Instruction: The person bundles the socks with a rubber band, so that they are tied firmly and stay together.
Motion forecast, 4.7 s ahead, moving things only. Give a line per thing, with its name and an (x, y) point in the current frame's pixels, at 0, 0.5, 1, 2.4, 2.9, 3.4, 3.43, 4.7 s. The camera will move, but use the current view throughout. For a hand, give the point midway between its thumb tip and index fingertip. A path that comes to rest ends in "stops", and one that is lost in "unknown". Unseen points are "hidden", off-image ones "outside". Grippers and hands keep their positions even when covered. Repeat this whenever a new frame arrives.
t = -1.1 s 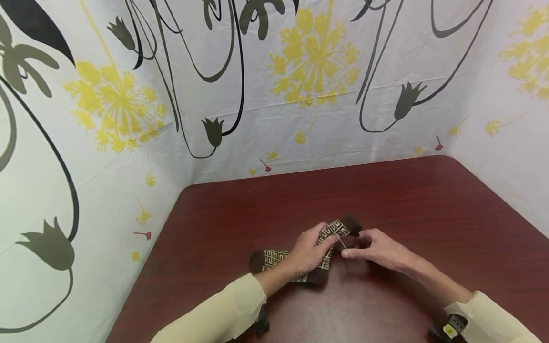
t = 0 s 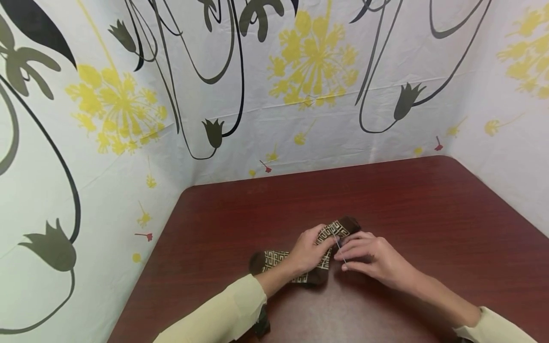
thin light blue rubber band: (341, 250) (338, 251) (334, 249) (332, 239) (338, 234) (346, 235) (346, 235) (353, 237)
right hand: (345, 264) (340, 275) (330, 281) (338, 238) (342, 233) (352, 233) (352, 233) (358, 233)

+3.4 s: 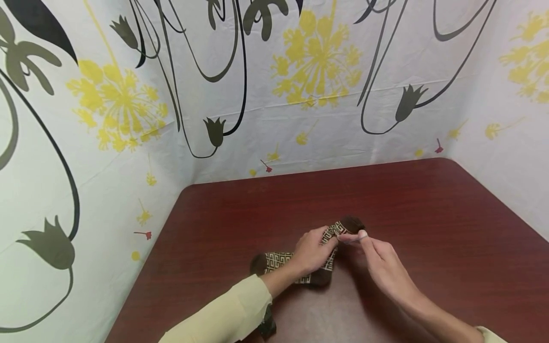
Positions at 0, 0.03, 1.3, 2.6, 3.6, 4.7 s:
left hand: (343, 239) (344, 239) (350, 233) (344, 230) (350, 238) (356, 241)
right hand: (355, 234) (355, 234) (361, 234) (359, 222) (354, 230) (350, 236)

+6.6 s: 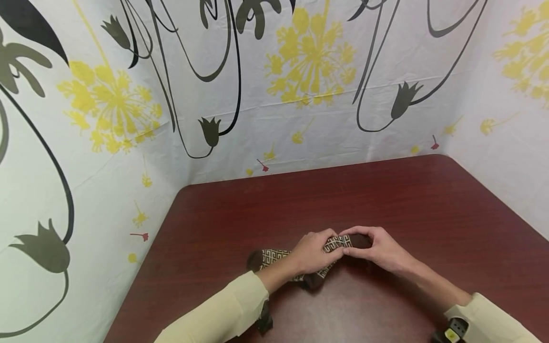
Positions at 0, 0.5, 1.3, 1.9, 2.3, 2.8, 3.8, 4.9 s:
right hand: (346, 243) (347, 243) (350, 243) (350, 242) (351, 242) (350, 243) (358, 237) (355, 250)

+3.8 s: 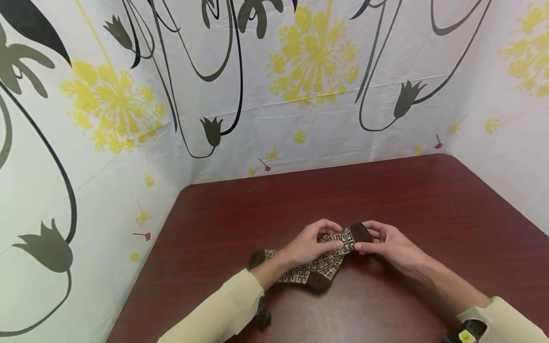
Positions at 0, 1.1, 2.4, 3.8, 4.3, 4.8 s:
thin light blue rubber band: (350, 241) (345, 251) (343, 251) (347, 244) stops
left hand: (348, 237) (348, 253) (353, 254) (349, 241) stops
right hand: (360, 237) (358, 250) (357, 256) (353, 247) stops

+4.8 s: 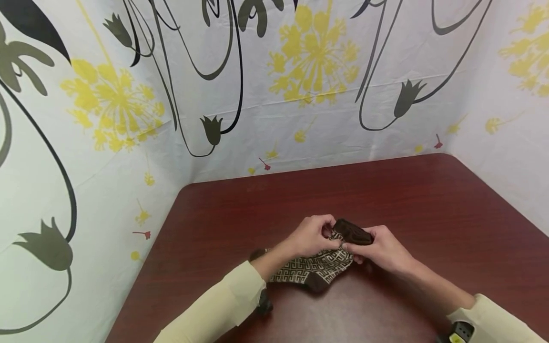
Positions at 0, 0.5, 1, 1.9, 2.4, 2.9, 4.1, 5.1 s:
pair of brown patterned socks: (317, 262) (316, 261) (316, 261) (322, 256) (318, 250) (316, 243) (315, 227) (315, 228)
thin light blue rubber band: (347, 241) (347, 240) (342, 239) (356, 226) (358, 229) (359, 229) (353, 215) (353, 219)
left hand: (345, 239) (348, 236) (344, 237) (313, 258) (291, 249) (279, 234) (278, 222) (279, 221)
right hand: (353, 249) (349, 243) (348, 237) (364, 222) (368, 221) (369, 220) (369, 212) (369, 220)

